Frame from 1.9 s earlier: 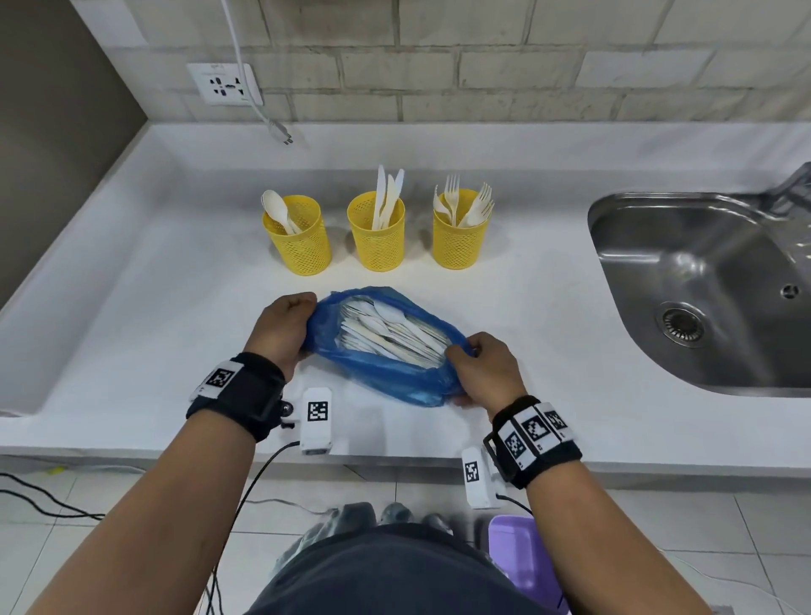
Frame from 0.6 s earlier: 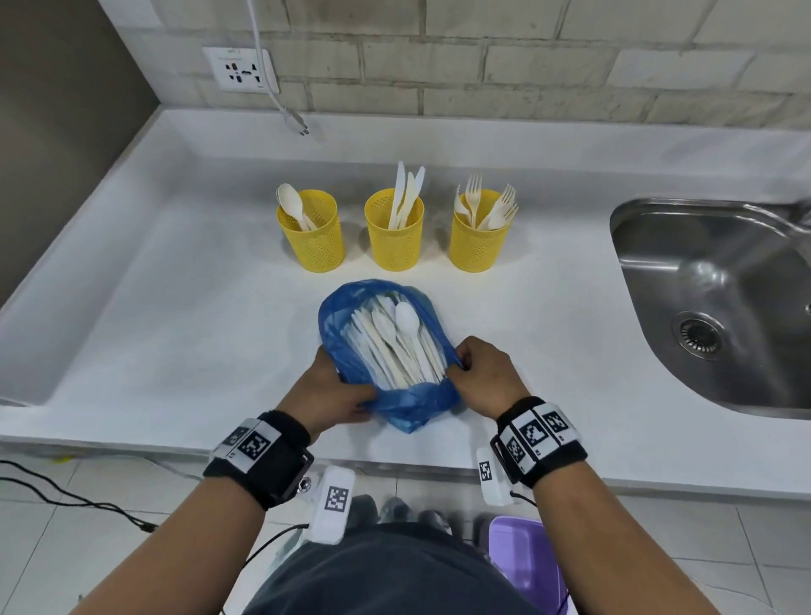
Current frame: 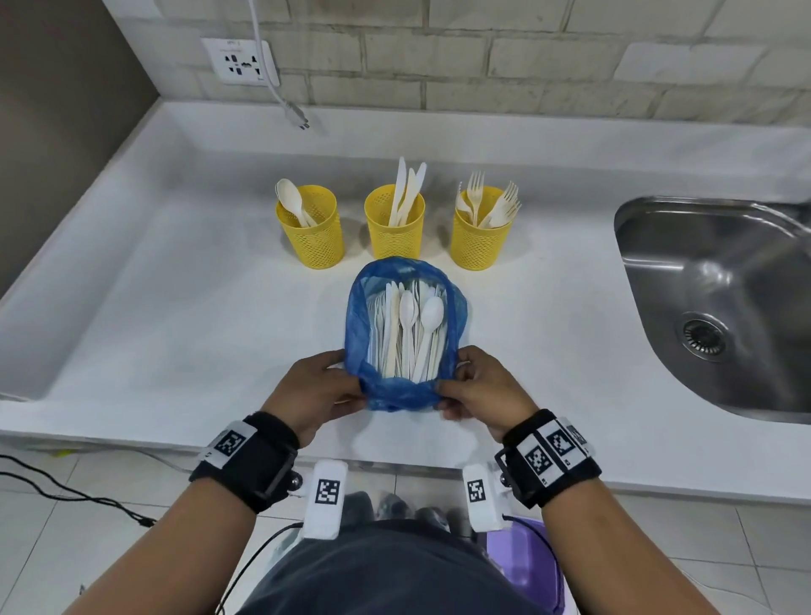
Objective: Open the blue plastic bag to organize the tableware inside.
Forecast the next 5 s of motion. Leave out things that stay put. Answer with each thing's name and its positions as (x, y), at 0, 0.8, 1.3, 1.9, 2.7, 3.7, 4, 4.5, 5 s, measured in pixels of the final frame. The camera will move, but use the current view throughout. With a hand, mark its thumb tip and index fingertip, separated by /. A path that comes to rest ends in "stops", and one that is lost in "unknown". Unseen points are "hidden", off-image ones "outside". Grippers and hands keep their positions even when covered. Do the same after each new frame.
blue plastic bag: (403, 336) (413, 332) (415, 357) (409, 369) (418, 373) (413, 378) stops
bunch of mixed white plastic cutlery: (405, 331) (412, 342) (412, 342) (412, 342) (419, 359) (419, 359) (414, 363) (406, 360) (401, 355)
left hand: (363, 391)/(368, 374) (396, 364)/(403, 356) (367, 364)/(369, 372) (369, 353)/(348, 370) (382, 365)/(361, 372) (388, 359)/(384, 368) (391, 368)/(382, 377) (397, 372)/(390, 354) (399, 372)/(383, 371)
right hand: (432, 385)/(444, 372) (446, 352)/(433, 343) (457, 375)/(459, 397) (442, 356)/(460, 384) (438, 365)/(461, 391) (428, 364)/(450, 386) (435, 365)/(450, 383) (412, 365)/(430, 378) (401, 360)/(414, 370)

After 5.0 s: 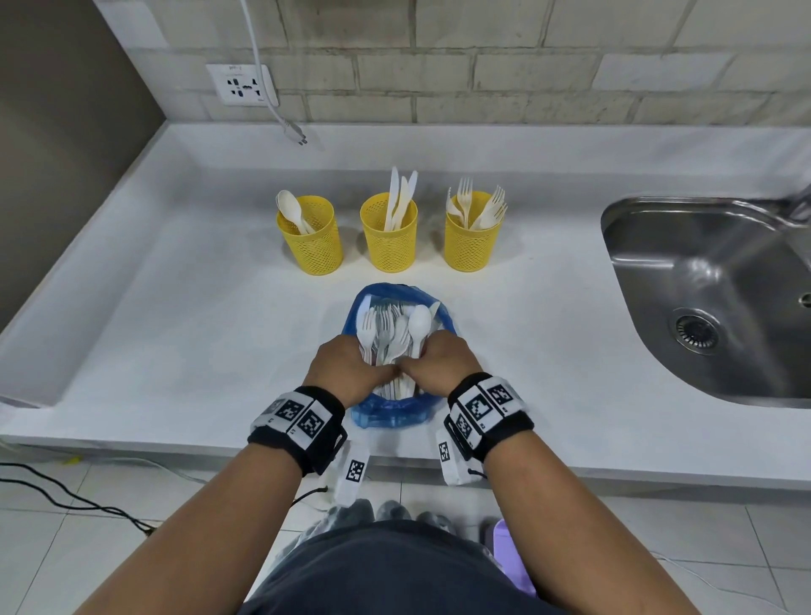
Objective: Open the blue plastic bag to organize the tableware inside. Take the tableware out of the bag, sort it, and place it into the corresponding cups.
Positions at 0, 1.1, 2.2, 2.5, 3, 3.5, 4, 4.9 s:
bunch of mixed white plastic cutlery: (394, 342) (395, 348) (403, 341) (402, 340) (404, 331) (403, 326) (403, 306) (399, 283)
left hand: (396, 368)/(381, 367) (378, 365)/(365, 376) (399, 355)/(398, 338) (405, 352)/(400, 333) (418, 370)/(421, 345) (407, 344)/(388, 328) (406, 332)/(404, 301) (420, 292)/(418, 284)
right hand: (398, 357)/(411, 366) (407, 364)/(421, 371) (410, 344)/(416, 345) (409, 342)/(416, 346) (403, 336)/(399, 344) (425, 336)/(417, 346) (425, 285)/(433, 267) (397, 254)/(391, 233)

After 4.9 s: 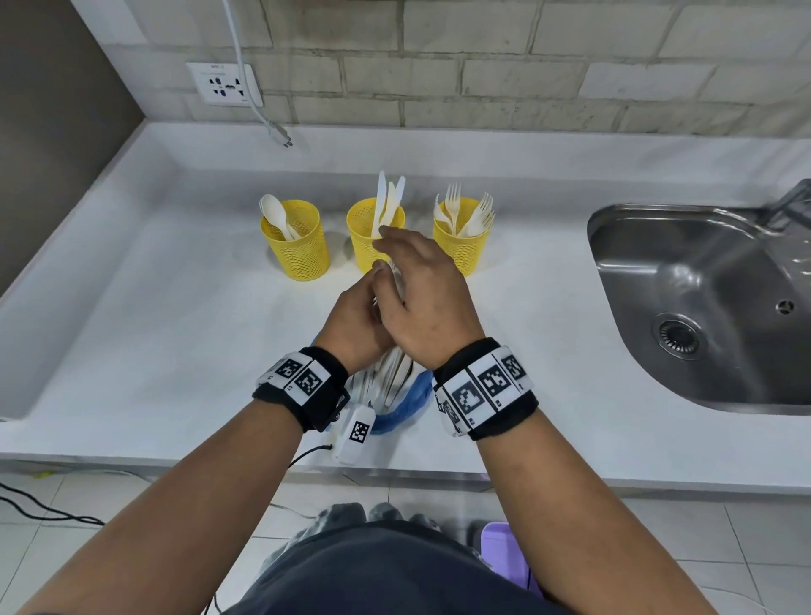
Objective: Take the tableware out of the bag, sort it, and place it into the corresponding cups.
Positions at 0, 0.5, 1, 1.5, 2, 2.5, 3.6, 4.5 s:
bunch of mixed white plastic cutlery: (385, 292) (363, 274) (298, 247) (259, 257) (255, 308) (291, 281) (389, 213) (343, 215)
left hand: (407, 301)/(405, 293) (385, 287)/(380, 252) (314, 264)/(309, 226) (277, 276)/(262, 238) (223, 215)/(247, 246) (172, 128)/(262, 148) (431, 223)/(435, 212) (377, 232)/(383, 203)
right hand: (384, 264)/(377, 242) (383, 249)/(398, 210) (274, 318)/(296, 273) (248, 306)/(229, 293) (241, 313)/(246, 324) (275, 299)/(278, 294) (383, 279)/(389, 266) (378, 282)/(359, 250)

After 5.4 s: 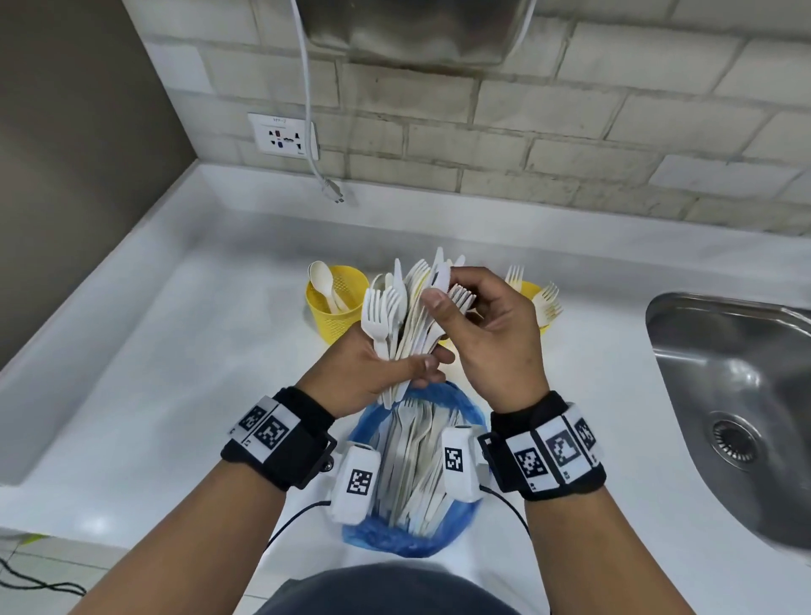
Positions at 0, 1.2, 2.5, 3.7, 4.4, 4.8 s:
bunch of white plastic forks: hidden (457, 313) (454, 301) (474, 263) (493, 276) (497, 282)
left hand: (431, 355)/(440, 325) (419, 341)/(435, 319) (426, 341)/(438, 306) (422, 345)/(436, 335) (417, 360)/(427, 357) (426, 355)/(439, 349)
right hand: (433, 293)/(437, 284) (446, 308)/(441, 306) (430, 308)/(422, 306) (466, 278)/(445, 259) (473, 277)/(470, 283) (460, 292)/(464, 301)

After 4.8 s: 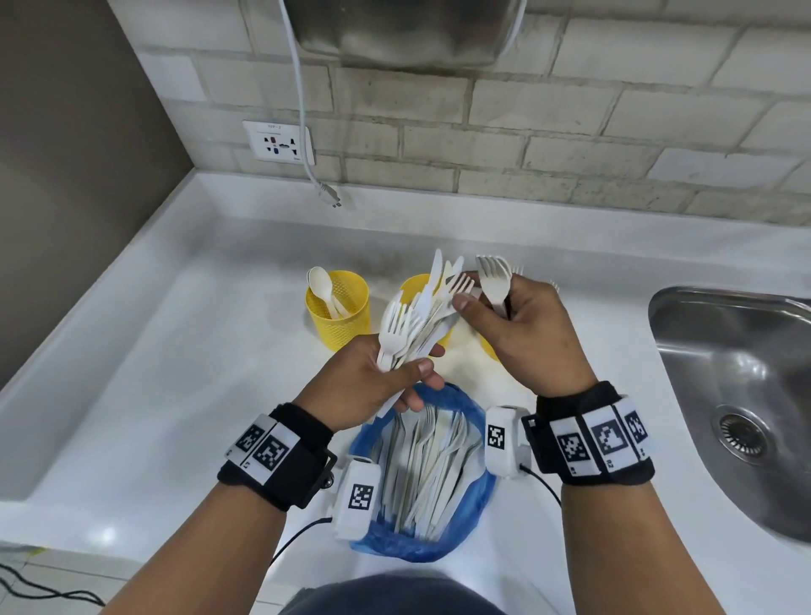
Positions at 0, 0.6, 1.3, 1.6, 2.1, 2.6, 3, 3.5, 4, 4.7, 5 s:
bunch of mixed white plastic cutlery: (405, 335) (403, 371) (432, 399) (435, 412) (402, 403) (388, 400) (369, 385) (340, 369) (353, 372) (380, 366) (385, 357)
bunch of white plastic forks: (495, 284) (495, 314) (539, 344) (556, 355) (509, 355) (550, 352) (507, 329) (404, 352) (423, 350) (485, 320) (487, 315)
left hand: (427, 359)/(440, 352) (426, 396)/(441, 387) (455, 432)/(469, 425) (458, 448)/(473, 438) (424, 439)/(440, 429) (410, 431)/(427, 424) (391, 407)/(410, 400) (368, 387)/(382, 390) (380, 391)/(398, 381) (397, 385)/(401, 381) (400, 379)/(406, 377)
right hand: (459, 294)/(464, 303) (459, 318)/(469, 321) (504, 340)/(500, 347) (537, 334)/(520, 348) (475, 347)/(461, 358) (576, 317)/(527, 341) (473, 324)/(472, 350) (357, 378)/(356, 392) (370, 376)/(375, 384) (442, 320)/(440, 337) (452, 308)/(449, 320)

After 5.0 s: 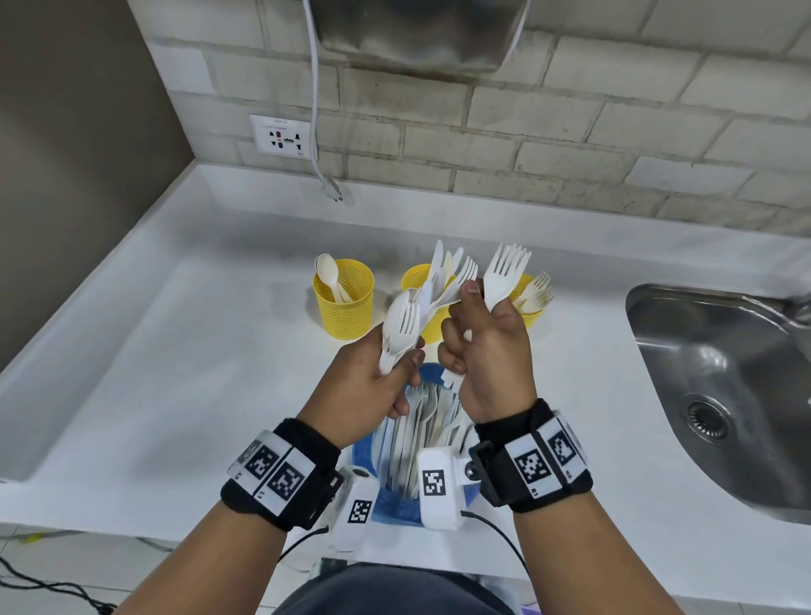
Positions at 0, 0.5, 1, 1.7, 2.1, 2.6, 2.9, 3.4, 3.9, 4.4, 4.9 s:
bunch of mixed white plastic cutlery: (402, 330) (402, 315) (406, 323) (431, 322) (437, 313) (421, 299) (425, 295) (421, 298) (423, 296) (376, 257) (399, 248)
bunch of white plastic forks: (497, 289) (484, 286) (467, 292) (481, 290) (520, 293) (486, 283) (465, 282) (498, 279) (511, 283) (509, 296) (445, 330)
left hand: (415, 350)/(420, 349) (408, 335)/(407, 324) (405, 351)/(394, 328) (421, 348)/(419, 324) (443, 335)/(445, 322) (437, 319)/(447, 302) (431, 330)/(444, 317) (445, 320)/(444, 284) (453, 333)/(440, 298) (404, 264)/(404, 278) (424, 264)/(432, 258)
right hand: (465, 284)/(462, 294) (441, 274)/(454, 301) (440, 283)/(424, 303) (459, 307)/(451, 317) (507, 285)/(496, 287) (442, 291)/(453, 307) (413, 303)/(431, 287) (455, 283)/(455, 292) (486, 274)/(473, 289) (484, 287)/(482, 308) (413, 312)/(432, 330)

